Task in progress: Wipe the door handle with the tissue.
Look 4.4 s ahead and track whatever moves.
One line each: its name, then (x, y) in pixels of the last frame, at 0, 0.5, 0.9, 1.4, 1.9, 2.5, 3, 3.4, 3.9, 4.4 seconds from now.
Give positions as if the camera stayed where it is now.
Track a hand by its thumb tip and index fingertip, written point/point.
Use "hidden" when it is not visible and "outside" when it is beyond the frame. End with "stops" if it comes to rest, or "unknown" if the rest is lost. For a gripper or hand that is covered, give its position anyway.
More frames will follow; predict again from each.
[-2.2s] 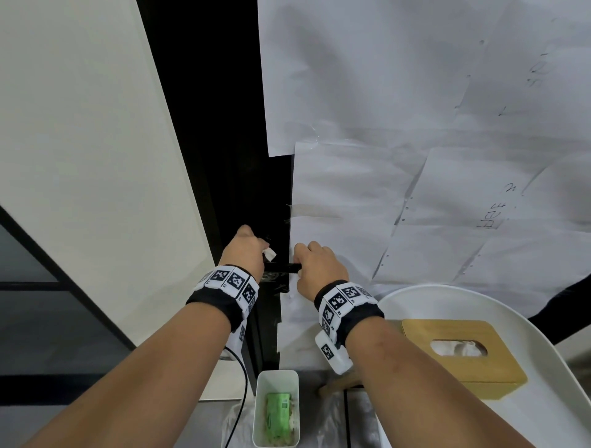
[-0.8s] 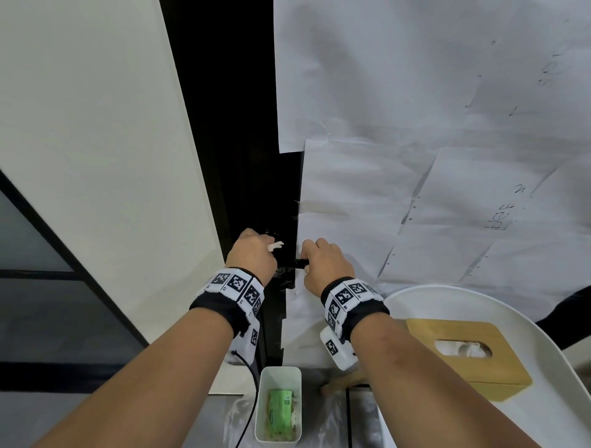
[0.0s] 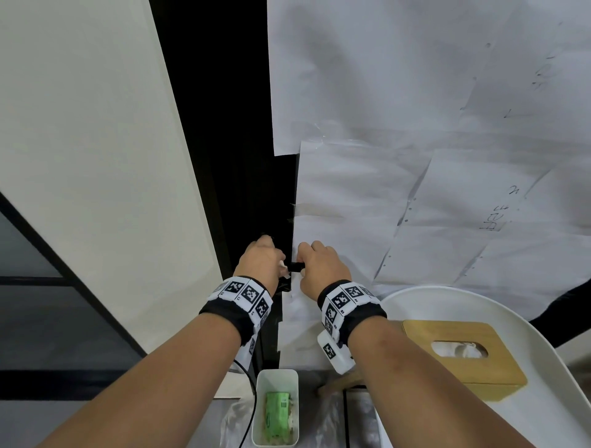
crumpled white tissue: (284, 269) (276, 267) (282, 265) (272, 257) (265, 256) (272, 274) (265, 262) (273, 259) (274, 255) (277, 252)
left hand: (284, 265)/(280, 255) (274, 261)/(270, 254) (280, 263)/(279, 255) (261, 255)/(271, 247) (253, 251)/(260, 250) (271, 278)/(265, 276) (266, 265)/(261, 263) (264, 259)/(268, 256) (267, 255)/(267, 251) (264, 262)/(263, 247)
right hand: (310, 273)/(302, 260) (308, 271)/(301, 261) (307, 270)/(305, 260) (308, 271)/(304, 261) (306, 269)/(303, 260) (308, 271)/(304, 261) (308, 271)/(304, 261) (308, 271)/(303, 261) (278, 258)/(280, 242) (282, 247)/(276, 244)

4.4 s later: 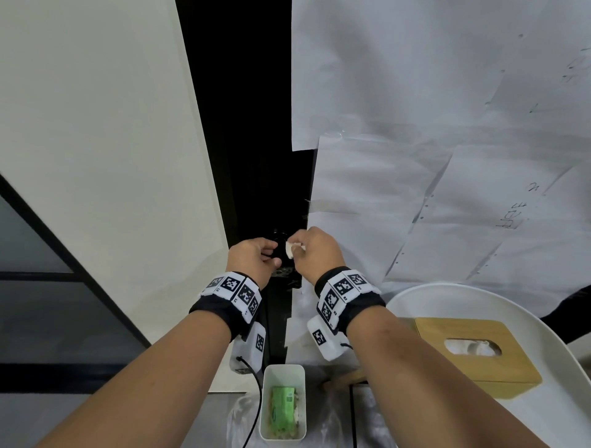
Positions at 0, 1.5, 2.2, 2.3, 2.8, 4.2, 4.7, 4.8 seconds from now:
crumpled white tissue: (291, 249) (318, 249) (324, 261) (336, 263) (307, 260) (301, 254) (300, 265) (296, 268)
left hand: (278, 259)/(276, 244) (277, 257)/(281, 245) (277, 257)/(281, 245) (277, 258)/(281, 246) (279, 257)/(287, 252) (305, 265)/(299, 246) (292, 271)/(296, 266) (289, 270)/(291, 269)
right hand: (297, 244)/(290, 241) (330, 249)/(321, 245) (340, 267)/(329, 263) (351, 268)/(340, 261) (320, 264)/(310, 253) (316, 249)/(311, 249) (326, 249)/(315, 245) (326, 249)/(315, 242)

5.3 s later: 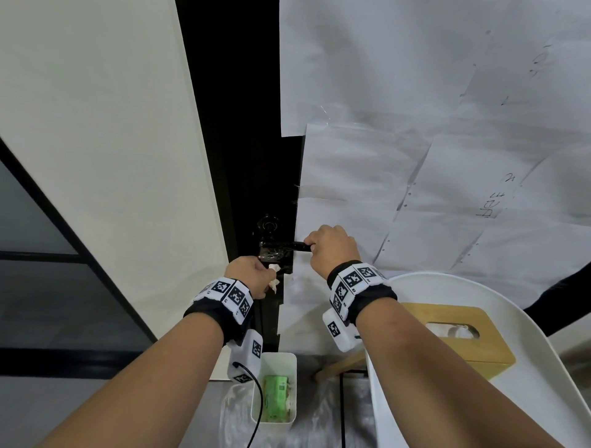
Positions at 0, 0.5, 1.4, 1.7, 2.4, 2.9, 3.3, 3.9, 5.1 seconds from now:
crumpled white tissue: (274, 276) (278, 246) (308, 243) (281, 242) (279, 239) (298, 241) (308, 241) (299, 246) (311, 246)
left hand: (270, 273)/(267, 276) (272, 247)/(266, 250) (307, 249)/(299, 251) (278, 242)/(266, 245) (271, 238)/(278, 229) (299, 237)/(298, 232) (300, 241)/(303, 228) (280, 240)/(279, 231) (280, 243)/(280, 234)
right hand: (320, 247)/(303, 240) (324, 246)/(313, 236) (328, 245)/(322, 242) (327, 245)/(322, 244) (327, 245)/(323, 244) (327, 245)/(322, 243) (318, 235)/(312, 235) (309, 248)/(304, 240) (317, 247)/(316, 243)

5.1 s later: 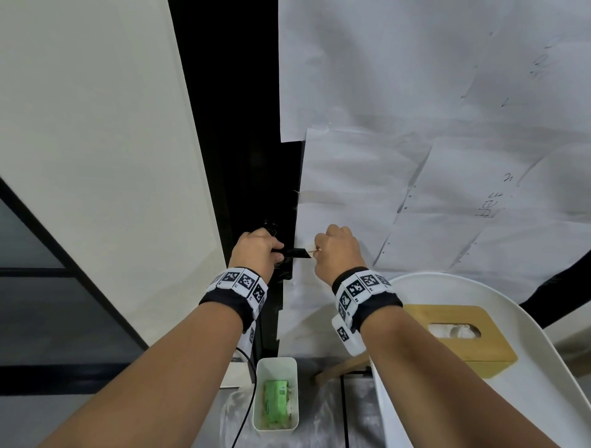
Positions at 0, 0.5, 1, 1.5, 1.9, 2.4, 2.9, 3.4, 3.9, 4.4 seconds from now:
crumpled white tissue: (313, 252) (307, 252) (293, 250) (297, 248) (303, 252) (303, 259) (294, 304) (277, 357) (280, 405) (280, 399)
left hand: (280, 250)/(280, 241) (281, 249)/(281, 238) (280, 250)/(281, 240) (288, 252)/(288, 233) (295, 244)/(291, 245) (294, 257)/(293, 259) (287, 298)/(286, 298) (269, 355)/(271, 352) (271, 400)/(274, 398) (266, 399)/(271, 386)
right hand: (319, 253)/(318, 249) (316, 255)/(314, 249) (305, 255)/(302, 247) (308, 251)/(308, 245) (316, 255)/(311, 247) (322, 261)/(314, 257) (310, 304)/(303, 303) (290, 356)/(283, 353) (288, 402)/(283, 400) (287, 405)/(282, 396)

